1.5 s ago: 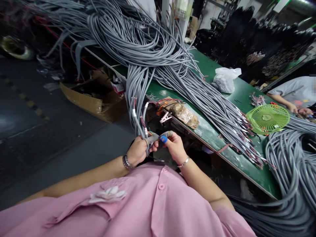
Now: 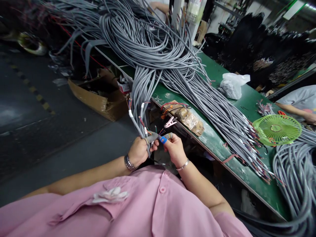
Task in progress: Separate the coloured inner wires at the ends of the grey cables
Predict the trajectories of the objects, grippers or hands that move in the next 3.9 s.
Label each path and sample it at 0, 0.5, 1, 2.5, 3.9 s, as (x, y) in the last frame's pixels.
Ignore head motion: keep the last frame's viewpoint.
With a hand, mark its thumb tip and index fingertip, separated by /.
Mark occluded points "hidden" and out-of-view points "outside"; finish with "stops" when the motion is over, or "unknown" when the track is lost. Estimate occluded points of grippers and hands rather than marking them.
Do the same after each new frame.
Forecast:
bunch of grey cables: (140, 126) (142, 122) (151, 120) (148, 119) (142, 123)
right hand: (161, 137)/(165, 140) (180, 126)/(170, 130) (178, 120)/(168, 123) (177, 119)/(168, 123) (175, 121)/(171, 123)

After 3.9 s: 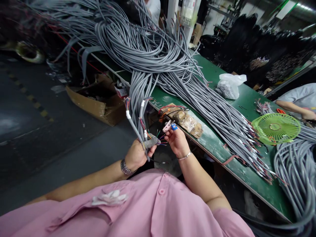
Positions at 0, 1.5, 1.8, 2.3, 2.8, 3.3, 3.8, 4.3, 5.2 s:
right hand: (173, 124)/(169, 126) (174, 124)/(168, 126) (166, 137)/(163, 134) (162, 143)/(163, 142) (161, 142)/(162, 143) (172, 126)/(169, 130) (174, 121)/(168, 125) (169, 132)/(163, 136) (163, 143)/(165, 142)

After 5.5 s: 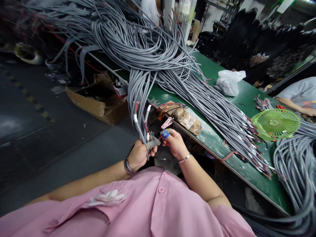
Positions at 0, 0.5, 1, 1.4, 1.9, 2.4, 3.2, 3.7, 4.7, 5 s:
bunch of grey cables: (141, 129) (140, 130) (136, 128) (137, 126) (145, 122) (144, 123) (144, 122) (142, 123) stops
left hand: (158, 141)/(157, 144) (158, 140)/(157, 145) (153, 135)/(154, 139) (155, 135)/(157, 138) (161, 134)/(161, 137) (160, 135)/(160, 139) (160, 133)/(160, 137) (159, 136)/(159, 139) (161, 132)/(161, 136) (159, 134)/(159, 137)
right hand: (164, 132)/(164, 134) (157, 134)/(160, 136) (158, 134)/(160, 136) (171, 123)/(165, 127) (174, 119)/(166, 123) (177, 119)/(166, 124) (174, 120)/(165, 123) (178, 119)/(166, 123) (173, 118)/(168, 121) (178, 118)/(166, 123)

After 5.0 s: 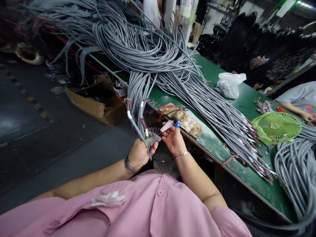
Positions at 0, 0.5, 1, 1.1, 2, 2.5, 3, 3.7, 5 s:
bunch of grey cables: (139, 128) (136, 128) (137, 126) (138, 126) (134, 131) (138, 139) (123, 144) (128, 153) (120, 161)
left hand: (158, 137)/(158, 140) (156, 134)/(155, 136) (158, 133)/(153, 137) (158, 134)/(154, 138) (153, 142)/(151, 147) (157, 157)/(159, 145) (140, 150)/(145, 142) (141, 162)/(155, 162) (137, 171)/(145, 164)
right hand: (178, 121)/(166, 125) (172, 123)/(167, 126) (173, 121)/(166, 124) (173, 120)/(167, 123) (162, 140)/(157, 140) (153, 153)/(152, 153) (177, 154)/(176, 151) (175, 166)/(171, 160) (176, 163)/(165, 164)

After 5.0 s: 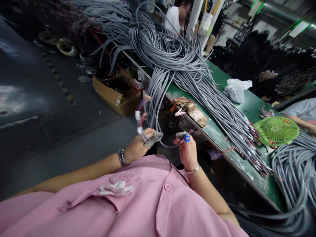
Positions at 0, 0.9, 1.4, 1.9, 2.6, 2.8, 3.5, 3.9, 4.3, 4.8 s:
bunch of grey cables: (144, 129) (158, 133) (145, 119) (157, 119) (162, 118) (164, 116) (163, 117) (163, 118) (162, 117) (160, 117)
left hand: (156, 139)/(161, 137) (166, 145)/(169, 153) (158, 127)/(163, 131) (169, 131)/(169, 136) (170, 130)/(167, 136) (172, 128)/(169, 134) (170, 128)/(168, 133) stops
right hand: (187, 135)/(178, 137) (176, 138)/(168, 142) (167, 144)/(162, 149) (160, 152)/(158, 155) (170, 125)/(170, 127) (172, 124)/(172, 125) (174, 124)/(174, 124) (173, 124)/(174, 127) (173, 124)/(173, 126) (183, 121)/(181, 123)

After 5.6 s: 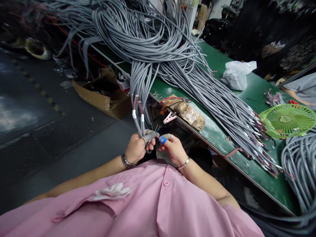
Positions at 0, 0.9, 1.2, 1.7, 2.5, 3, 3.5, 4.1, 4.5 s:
bunch of grey cables: (141, 126) (147, 116) (153, 114) (152, 115) (146, 118) (143, 119) stops
left hand: (155, 134)/(155, 137) (157, 131)/(158, 135) (160, 128)/(161, 132) (159, 129)/(160, 134) (158, 129)/(158, 132) (156, 131)/(156, 134) (159, 127)/(158, 130) stops
right hand: (160, 139)/(162, 140) (178, 116)/(168, 120) (175, 114)/(166, 116) (178, 113)/(167, 118) (175, 114)/(168, 116) (176, 114)/(168, 118) (174, 114)/(169, 116) (177, 113)/(168, 117) (177, 117)/(170, 121)

